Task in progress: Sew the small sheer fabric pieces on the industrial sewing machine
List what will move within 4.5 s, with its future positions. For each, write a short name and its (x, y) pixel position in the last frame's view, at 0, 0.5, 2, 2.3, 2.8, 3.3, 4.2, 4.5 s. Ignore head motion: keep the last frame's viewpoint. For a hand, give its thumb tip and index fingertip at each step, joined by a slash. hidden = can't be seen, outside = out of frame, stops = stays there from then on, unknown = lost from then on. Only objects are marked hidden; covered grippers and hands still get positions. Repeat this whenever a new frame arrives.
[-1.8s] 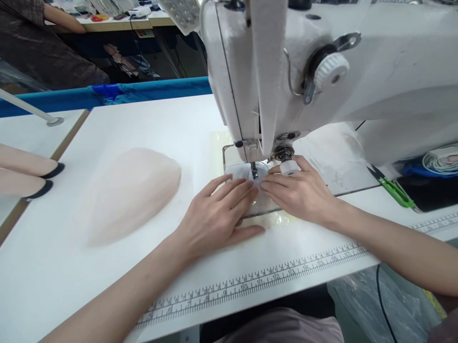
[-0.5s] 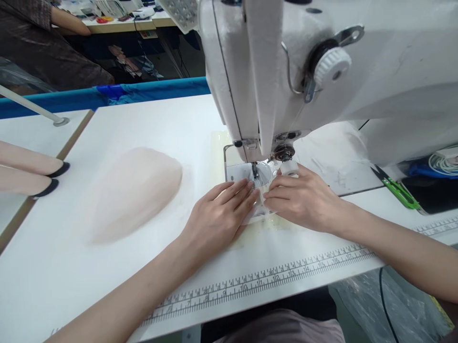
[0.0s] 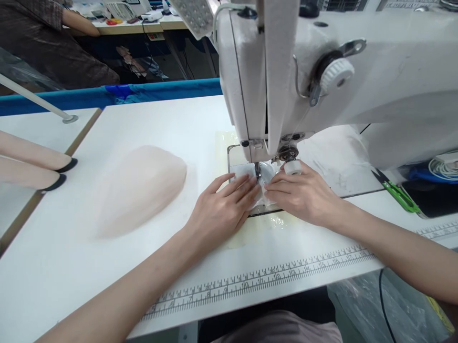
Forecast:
sheer pale pink fabric piece: (260, 187) (258, 183) (258, 179) (256, 187) (257, 197) (262, 200) (259, 210) (259, 209)
left hand: (253, 202)/(264, 188) (253, 199)/(262, 187) (257, 194)/(255, 174) (262, 210)/(253, 196) (243, 192)/(240, 191) (252, 199)/(254, 203) (258, 205)/(253, 204) (256, 205)/(260, 207)
right hand: (275, 190)/(271, 198) (272, 188)/(265, 192) (268, 183)/(272, 181) (275, 188)/(255, 183) (284, 188)/(267, 192) (264, 196)/(261, 198) (266, 201)/(261, 206) (267, 200)/(262, 205)

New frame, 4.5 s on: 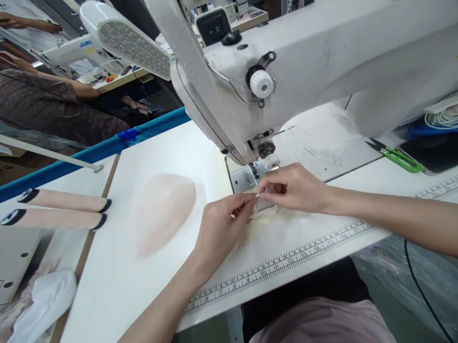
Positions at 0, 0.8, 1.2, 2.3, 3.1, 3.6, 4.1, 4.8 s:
sheer pale pink fabric piece: (259, 204) (256, 204) (257, 204) (256, 205) (259, 214) (261, 217) (282, 234) (268, 198)
left hand: (255, 202)/(260, 202) (249, 201)/(252, 201) (250, 201)/(252, 201) (250, 202)/(246, 207) (254, 206)/(258, 207) (255, 206)/(255, 210) (276, 228)/(272, 239) (265, 205)/(265, 191)
right hand: (264, 194)/(260, 200) (262, 196)/(258, 196) (261, 197)/(258, 195) (264, 196)/(257, 199) (269, 211)/(268, 214) (272, 213)/(274, 216) (277, 225)/(282, 229) (270, 179)/(263, 181)

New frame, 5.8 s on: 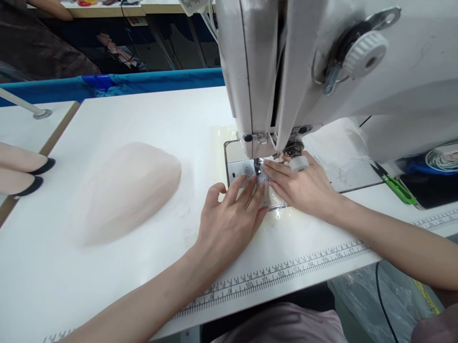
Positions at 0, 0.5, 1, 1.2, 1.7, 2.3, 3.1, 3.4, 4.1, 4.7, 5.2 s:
sheer pale pink fabric piece: (266, 190) (263, 183) (266, 194) (265, 181) (267, 190) (266, 193) (262, 187) (261, 186) (260, 182) (257, 177) (262, 183)
left hand: (264, 202)/(265, 186) (264, 199)/(265, 182) (260, 212)/(264, 189) (258, 187)/(263, 189) (259, 189)/(267, 194) (254, 204)/(266, 193) (256, 198)/(261, 186) (254, 196)/(260, 185) (253, 189)/(260, 180) (238, 180)/(239, 166) (253, 191)/(260, 178)

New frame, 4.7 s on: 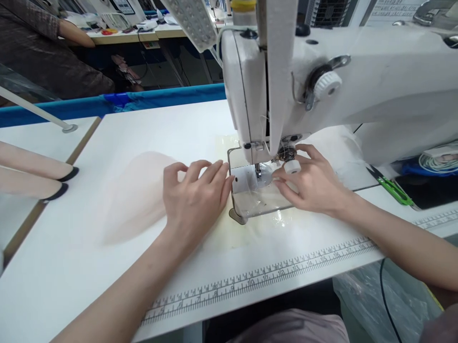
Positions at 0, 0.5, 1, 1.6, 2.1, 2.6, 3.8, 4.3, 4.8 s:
left hand: (240, 184)/(241, 171) (254, 193)/(260, 182) (265, 206)/(265, 184) (266, 204)/(264, 183) (258, 201)/(259, 182) (257, 202)/(265, 191) stops
right hand: (279, 179)/(275, 177) (283, 190)/(266, 194) (282, 185)/(269, 185) (282, 183)/(268, 179) (271, 183)/(267, 187) (274, 186)/(270, 194) (275, 187)/(271, 197) (276, 186)/(267, 194) (276, 182)/(265, 186)

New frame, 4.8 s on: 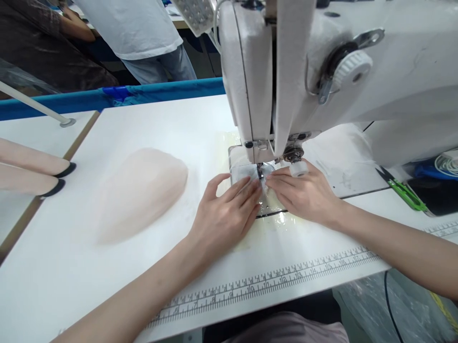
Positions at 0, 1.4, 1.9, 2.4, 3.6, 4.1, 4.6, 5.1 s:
sheer pale pink fabric piece: (262, 181) (250, 175) (169, 254) (124, 183) hidden hidden hidden hidden
sheer pale pink fabric piece: hidden hidden hidden hidden (336, 154) (347, 159) (339, 270) (264, 281)
left hand: (257, 202)/(267, 190) (238, 187)/(242, 188) (139, 272)/(149, 261) (88, 156)/(111, 158) unknown
right hand: (279, 182)/(267, 187) (273, 193)/(257, 182) (173, 232)/(188, 221) (151, 167)/(125, 153) (362, 163)/(341, 154) (373, 159)/(359, 160) (318, 244)/(345, 241) (263, 247)/(310, 238)

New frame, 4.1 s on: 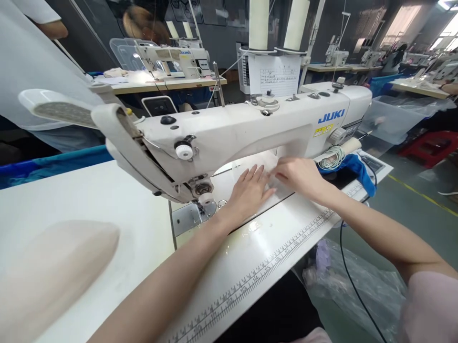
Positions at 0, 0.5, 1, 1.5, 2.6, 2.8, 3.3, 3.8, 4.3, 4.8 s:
sheer pale pink fabric piece: (268, 179) (249, 268) (185, 307) (186, 291) (197, 266) (196, 266) (198, 274) (206, 245) (210, 235) (210, 233)
left hand: (273, 189)/(270, 173) (244, 269)/(226, 275) (188, 264)/(182, 309) (188, 256)/(182, 266) (189, 246)/(193, 248) (190, 247)/(190, 251) (192, 253)/(201, 244) (196, 244)/(193, 232) (200, 244)/(209, 229) (200, 239)/(206, 223)
right hand: (280, 175)/(275, 177) (224, 254)/(255, 244) (177, 275)/(229, 252) (189, 261)/(200, 262) (203, 243)/(199, 241) (201, 244)/(197, 245) (208, 255)/(212, 266) (205, 229)/(209, 234) (213, 215)/(214, 214) (217, 220)/(215, 217)

